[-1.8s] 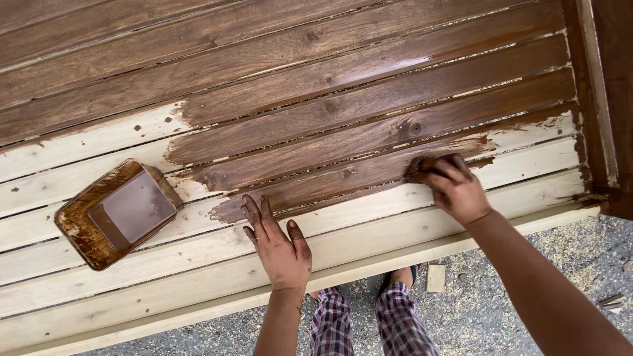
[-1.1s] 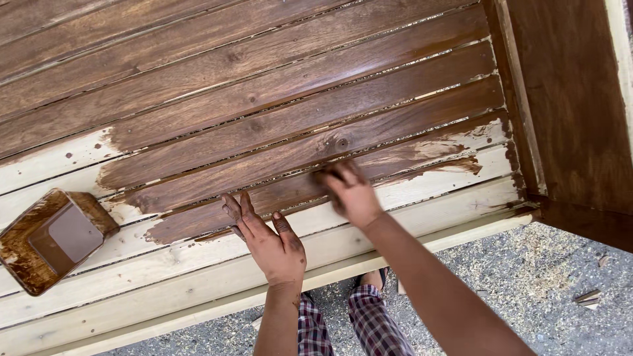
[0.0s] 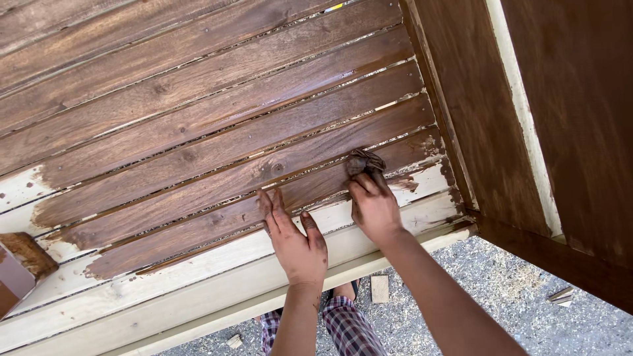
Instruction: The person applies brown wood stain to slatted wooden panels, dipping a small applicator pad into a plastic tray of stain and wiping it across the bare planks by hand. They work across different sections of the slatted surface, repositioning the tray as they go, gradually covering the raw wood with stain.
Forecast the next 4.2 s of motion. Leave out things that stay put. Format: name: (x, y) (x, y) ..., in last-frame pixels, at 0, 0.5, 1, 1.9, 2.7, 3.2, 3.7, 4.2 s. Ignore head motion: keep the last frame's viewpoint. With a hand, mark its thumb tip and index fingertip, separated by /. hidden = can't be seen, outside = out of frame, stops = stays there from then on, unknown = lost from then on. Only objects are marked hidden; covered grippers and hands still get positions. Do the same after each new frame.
dark stain-soaked cloth pad: (363, 164) (366, 162) (405, 175) (430, 166) (429, 133) (430, 126) (432, 156) (455, 217)
left hand: (304, 214)/(279, 188) (368, 181)/(375, 156) (396, 193)/(411, 170) (422, 176)/(437, 162) (416, 148)/(428, 127) (425, 137)/(424, 117) (436, 159)/(429, 156) (437, 230)/(457, 215)
right hand: (353, 207)/(342, 190) (427, 210)/(426, 195) (424, 203)/(427, 189) (425, 211)/(429, 195) (426, 210)/(429, 194) (427, 211)/(430, 194) (440, 220)/(436, 206) (486, 248)/(480, 237)

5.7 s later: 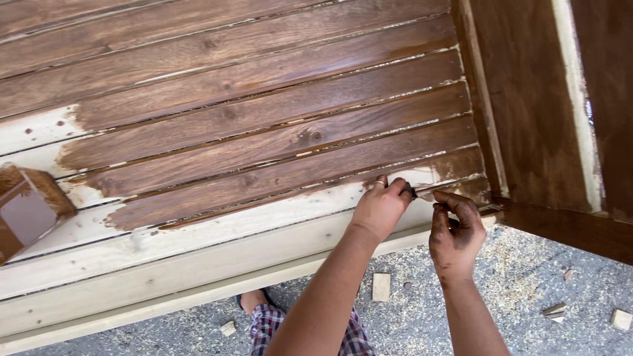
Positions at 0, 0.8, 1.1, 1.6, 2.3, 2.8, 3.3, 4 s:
rectangular plastic stain tray: (27, 213) (27, 213) (36, 208) (84, 187) (196, 173) (175, 169) stops
dark stain-soaked cloth pad: (407, 192) (196, 248) (201, 190) (268, 169) (201, 170) (177, 247) (337, 208) (292, 212)
left hand: (399, 202)/(404, 200) outside outside (33, 237)/(42, 230) (170, 210)/(174, 202) (103, 286)/(97, 258) (134, 277)/(104, 257) (120, 269)/(87, 254)
right hand: (441, 205)/(437, 192) (187, 268)/(188, 228) (198, 197)/(186, 182) (258, 168)/(256, 154) (208, 174)/(193, 158) (175, 248)/(166, 237) (332, 203)/(337, 195) (285, 214)/(278, 204)

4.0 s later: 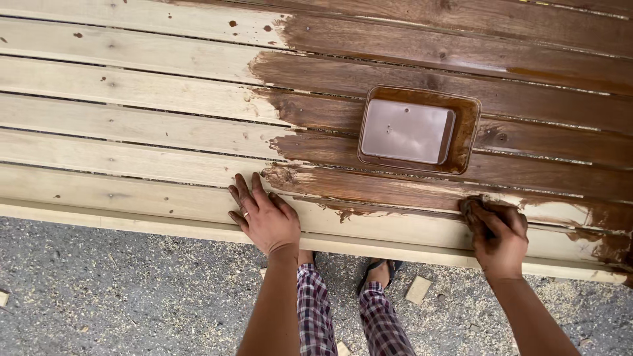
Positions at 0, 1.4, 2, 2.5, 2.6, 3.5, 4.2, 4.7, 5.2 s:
dark stain-soaked cloth pad: (475, 211) (407, 204) (396, 226) (343, 222) (378, 218) (305, 214) (279, 212) (290, 194) (507, 230)
left hand: (273, 198)/(251, 172) (273, 196)/(247, 168) (271, 198)/(241, 167) (253, 200)/(233, 174) (256, 200)/(236, 172) (267, 203)/(258, 164) (257, 202)/(246, 167) (259, 202)/(248, 168) (259, 207)/(251, 170)
right hand: (461, 208)/(462, 197) (400, 200)/(394, 192) (395, 234)/(374, 229) (352, 234)/(326, 228) (394, 229)/(369, 224) (323, 225)/(302, 218) (285, 228)/(269, 216) (293, 206)/(281, 188) (502, 218)/(505, 216)

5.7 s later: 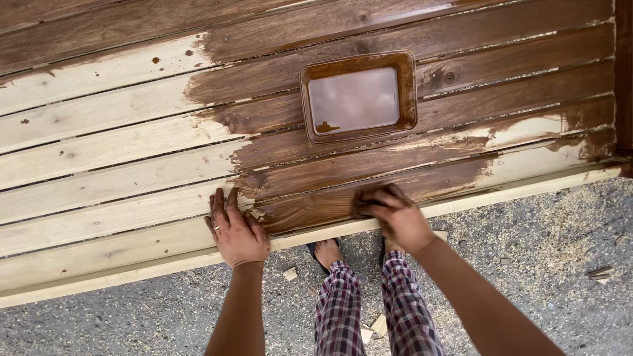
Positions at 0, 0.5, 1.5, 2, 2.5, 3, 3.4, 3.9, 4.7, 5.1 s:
rectangular plastic stain tray: (358, 96) (358, 96) (474, 65) (530, 48) (525, 49) stops
dark stain-soaked cloth pad: (369, 203) (365, 205) (488, 164) (546, 130) (556, 60) (513, 128) (552, 132) (422, 142) (484, 142) (395, 161)
left hand: (246, 218)/(232, 188) (271, 158)/(263, 127) (413, 112)/(408, 107) (467, 85)/(454, 82) (409, 161)/(393, 138) (394, 180)/(370, 152) (392, 186)/(369, 157) (390, 175)/(363, 153) (386, 177)/(355, 154) (387, 183)/(352, 158)
right hand: (383, 217)/(360, 208) (371, 221)/(350, 211) (495, 175)/(479, 158) (554, 137)/(544, 123) (552, 69)/(553, 59) (509, 137)/(514, 121) (555, 138)/(539, 121) (436, 160)/(417, 141) (488, 149)/(475, 135) (407, 175)/(391, 166)

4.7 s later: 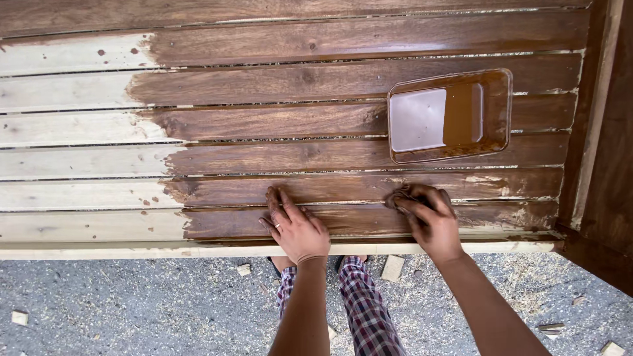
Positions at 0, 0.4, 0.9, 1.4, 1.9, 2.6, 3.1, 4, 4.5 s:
dark stain-soaked cloth pad: (403, 200) (319, 198) (402, 194) (255, 176) (519, 186) (506, 212) (558, 198) (542, 197) (466, 191)
left hand: (306, 212)/(275, 185) (307, 218)/(271, 189) (310, 219)/(281, 187) (231, 242)/(206, 227) (376, 223)/(360, 188) (380, 223)/(365, 186) stops
right hand: (408, 206)/(393, 191) (329, 214)/(313, 203) (408, 207)/(398, 199) (244, 195)/(232, 166) (499, 189)/(507, 181) (481, 226)/(496, 212) (525, 218)/(530, 213) (511, 212)/(528, 207) (451, 187)/(456, 182)

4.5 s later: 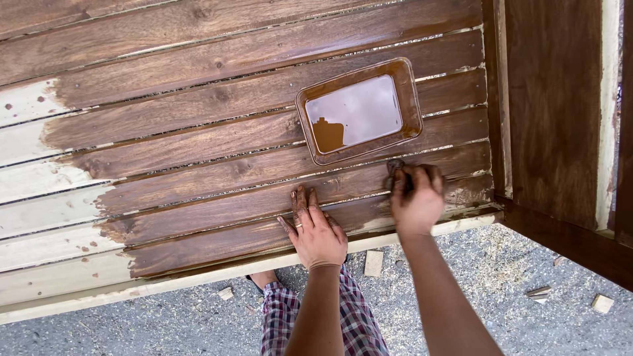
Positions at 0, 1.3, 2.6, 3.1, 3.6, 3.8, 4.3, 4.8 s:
rectangular plastic stain tray: (358, 112) (358, 112) (358, 112) (346, 117) (343, 124) (346, 136) (349, 143) (349, 143)
dark stain-soaked cloth pad: (401, 175) (426, 180) (475, 179) (403, 203) (368, 131) (418, 211) (425, 221) (466, 211)
left hand: (330, 222)/(306, 188) (326, 222)/(297, 190) (324, 222)/(298, 190) (304, 159)/(290, 137) (300, 157)/(291, 136) (299, 171)/(294, 151) (387, 227)/(404, 208) (447, 217)/(471, 206)
right hand: (386, 174)/(391, 168) (419, 189)/(417, 173) (463, 178)/(479, 174) (406, 193)/(400, 194) (342, 151)/(346, 134) (405, 208)/(425, 194) (458, 249)/(466, 242) (418, 275)/(421, 262)

